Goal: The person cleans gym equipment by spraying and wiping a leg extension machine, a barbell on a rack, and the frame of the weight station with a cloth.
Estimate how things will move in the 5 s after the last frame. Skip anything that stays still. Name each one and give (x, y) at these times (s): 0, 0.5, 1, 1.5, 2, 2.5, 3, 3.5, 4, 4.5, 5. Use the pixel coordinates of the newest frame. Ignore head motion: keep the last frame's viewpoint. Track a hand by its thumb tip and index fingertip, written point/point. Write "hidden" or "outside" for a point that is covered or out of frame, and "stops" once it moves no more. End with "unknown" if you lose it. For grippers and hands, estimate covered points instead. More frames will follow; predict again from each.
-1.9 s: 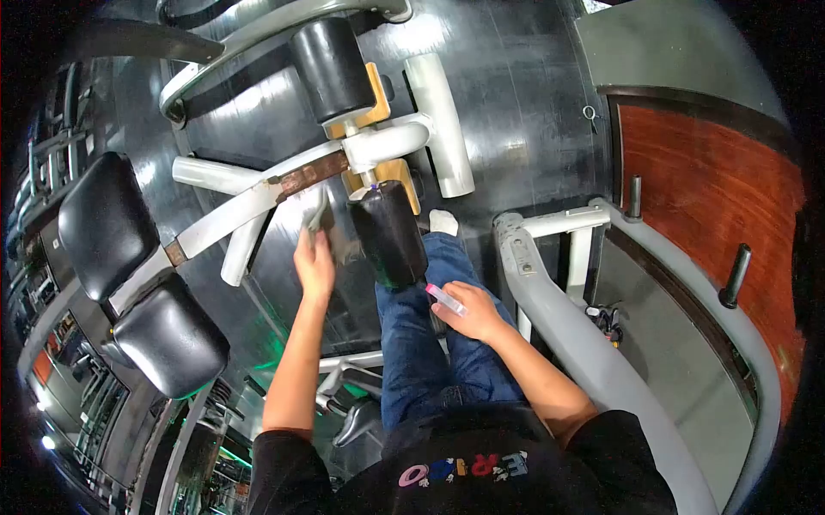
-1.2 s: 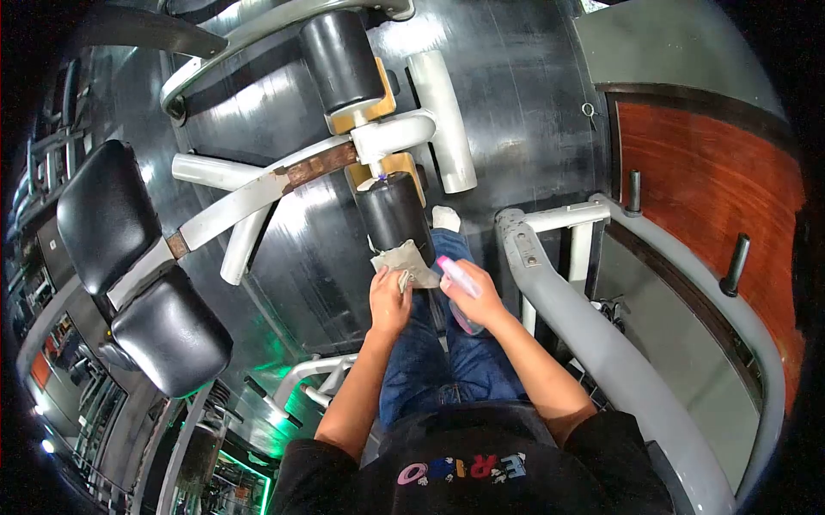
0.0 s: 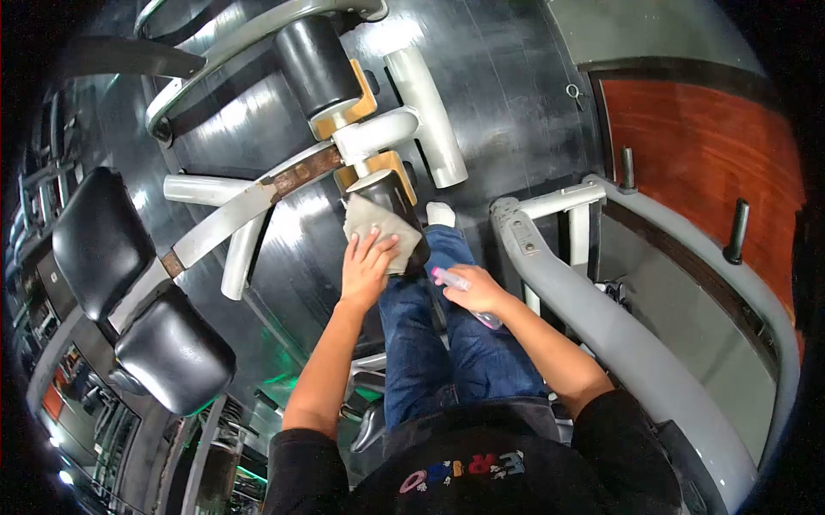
grey cleaning cloth: (380, 229) (324, 236) (401, 255) (299, 190) (401, 234) (357, 262) (396, 224) (387, 146) (401, 221) (378, 173) (405, 295)
clear spray bottle with pink nozzle: (463, 291) (409, 290) (453, 293) (404, 286) (409, 319) (414, 308) (429, 312) (463, 311) (467, 307) stops
black padded leg roller: (387, 219) (387, 222) (389, 219) (389, 219) (388, 218) (388, 223) (392, 220) (401, 229) (388, 218) (401, 221) (386, 228)
left hand: (383, 266)/(396, 250) (318, 240)/(318, 227) (409, 295)/(417, 274) (291, 204)/(292, 190) (410, 272)/(418, 254) (342, 269)/(345, 265) (411, 261)/(420, 236) (403, 171)/(403, 159) (411, 262)/(419, 248) (374, 188)/(373, 166) (447, 307)/(440, 297)
right hand: (446, 294)/(440, 280) (409, 297)/(411, 289) (445, 303)/(443, 291) (403, 295)/(394, 271) (414, 328)/(413, 321) (411, 319)/(401, 308) (431, 321)/(429, 311) (458, 323)/(455, 313) (461, 318)/(461, 308) stops

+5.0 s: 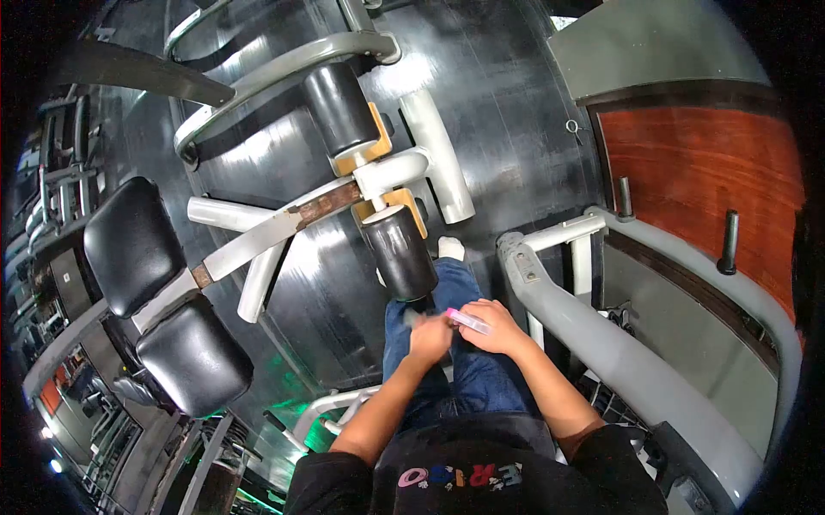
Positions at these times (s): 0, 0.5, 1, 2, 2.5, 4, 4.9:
grey cleaning cloth: (415, 318) (357, 360) (388, 444) outside outside outside outside
clear spray bottle with pink nozzle: (469, 322) (455, 341) (422, 503) outside outside hidden outside
left hand: (453, 329)/(447, 321) (339, 362)/(349, 354) (372, 465)/(387, 442) outside outside/(371, 514) unknown
right hand: (462, 331)/(463, 322) (445, 351)/(450, 342) (404, 498)/(380, 484) outside outside outside outside

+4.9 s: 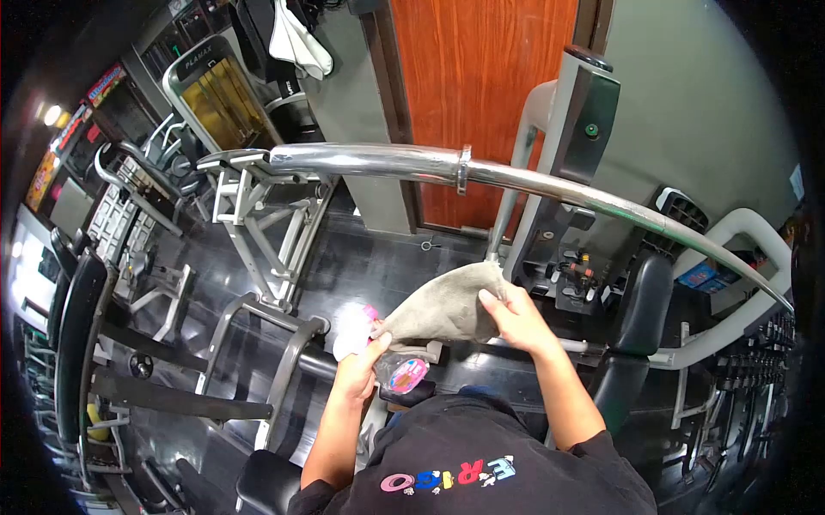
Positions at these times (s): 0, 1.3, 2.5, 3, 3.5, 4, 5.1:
grey cleaning cloth: (445, 306) (478, 351) (435, 377) (388, 167) (379, 167) (361, 163) (281, 171)
clear spray bottle with pink nozzle: (384, 359) (351, 359) (368, 276) (315, 322) (286, 260) (288, 202) (283, 209)
left hand: (387, 338)/(378, 320) (339, 322)/(342, 313) (388, 265)/(390, 265) (321, 297)/(329, 286) (273, 223)/(279, 208) (273, 166)/(280, 150) (269, 173)/(285, 152)
right hand: (482, 296)/(473, 287) (504, 303)/(473, 321) (462, 364)/(453, 349) (390, 233)/(364, 182) (399, 189)/(387, 135) (364, 190)/(360, 132) (257, 148)/(275, 137)

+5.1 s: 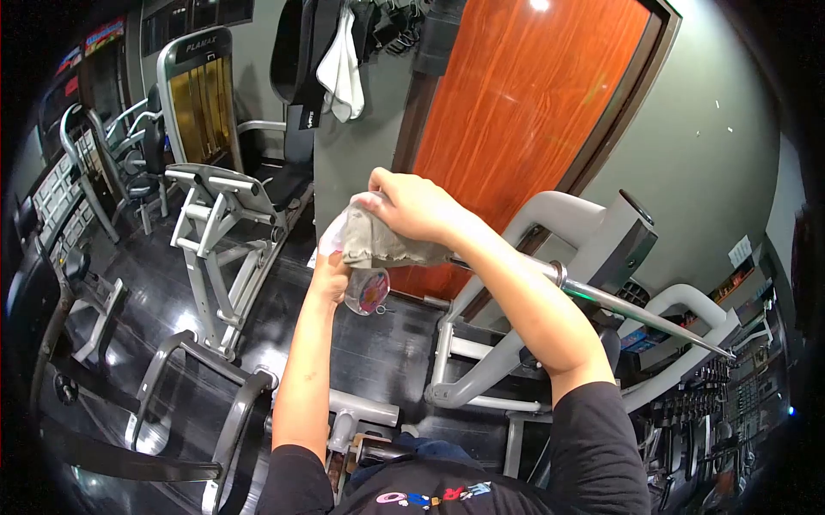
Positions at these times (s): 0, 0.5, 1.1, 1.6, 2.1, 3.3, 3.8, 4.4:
grey cleaning cloth: (383, 239) (517, 264) (471, 272) (456, 267) (488, 277) (578, 346) (503, 413) (524, 440)
clear spray bottle with pink nozzle: (360, 279) (355, 273) (354, 266) (351, 271) (357, 258) (372, 334) (468, 410) (527, 427)
left hand: (358, 235)/(365, 210) (373, 233)/(364, 207) (370, 229)/(363, 200) (378, 212)/(376, 208) (374, 216)/(374, 197) (383, 295)/(385, 294) (488, 417)/(483, 405) (538, 437)/(537, 422)
right hand: (362, 201)/(377, 193) (492, 231)/(500, 231) (463, 260)/(478, 239) (438, 248)/(455, 227) (482, 266)/(496, 245) (579, 332)/(590, 319) (496, 419)/(503, 390) (526, 447)/(513, 438)

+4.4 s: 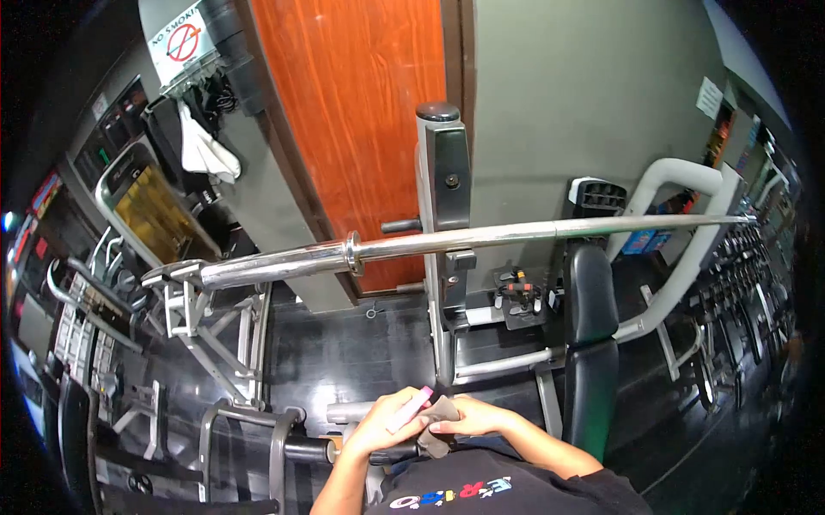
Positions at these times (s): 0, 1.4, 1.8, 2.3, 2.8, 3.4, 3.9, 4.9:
grey cleaning cloth: (438, 422) (423, 228) (363, 264) (367, 257) (385, 254) (441, 303) (447, 345) (566, 338)
clear spray bottle with pink nozzle: (409, 412) (394, 416) (386, 416) (381, 416) (364, 406) (344, 388) (383, 399) (420, 353)
left hand: (427, 421)/(425, 404) (406, 406)/(405, 407) (403, 412)/(399, 411) (396, 413)/(395, 411) (382, 408)/(381, 400) (352, 383)/(363, 382) (408, 403)/(409, 393) (436, 341)/(428, 340)
right hand: (434, 431)/(431, 421) (430, 257)/(426, 217) (380, 285)/(379, 232) (392, 276)/(385, 260) (382, 265)/(366, 238) (501, 307)/(452, 272) (526, 350)/(455, 304) (601, 318)/(570, 303)

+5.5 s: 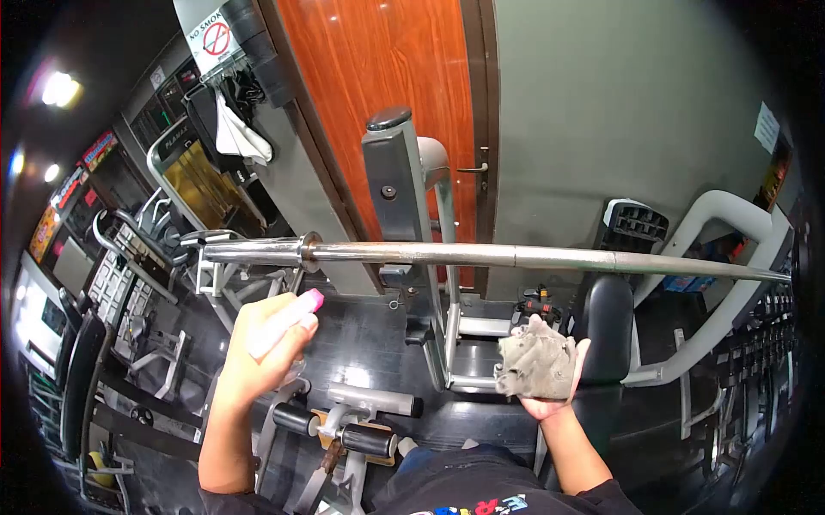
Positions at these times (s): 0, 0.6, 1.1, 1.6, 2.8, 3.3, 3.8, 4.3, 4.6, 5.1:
grey cleaning cloth: (538, 362) (557, 225) (367, 261) (347, 255) (473, 398) (504, 385) (542, 377) (644, 263) (503, 258) (571, 268)
clear spray bottle with pink nozzle: (285, 336) (392, 436) (353, 410) (356, 375) (358, 366) (396, 357) (460, 418) (467, 415) (452, 403) (396, 379)
left hand: (312, 323)/(304, 335) (403, 422)/(406, 422) (369, 411)/(368, 414) (370, 379)/(369, 380) (338, 337)/(365, 346) (385, 329)/(399, 335) (462, 394)/(461, 396) (475, 405)/(476, 402) (464, 402)/(464, 404) (412, 387)/(415, 386)
right hand: (588, 337)/(537, 320) (592, 260)/(577, 178) (390, 308)/(351, 260) (346, 273)/(336, 254) (488, 396)/(479, 391) (516, 380)/(509, 373) (552, 375)/(553, 379) (626, 282)/(636, 254) (485, 277)/(475, 253) (542, 282)/(555, 267)

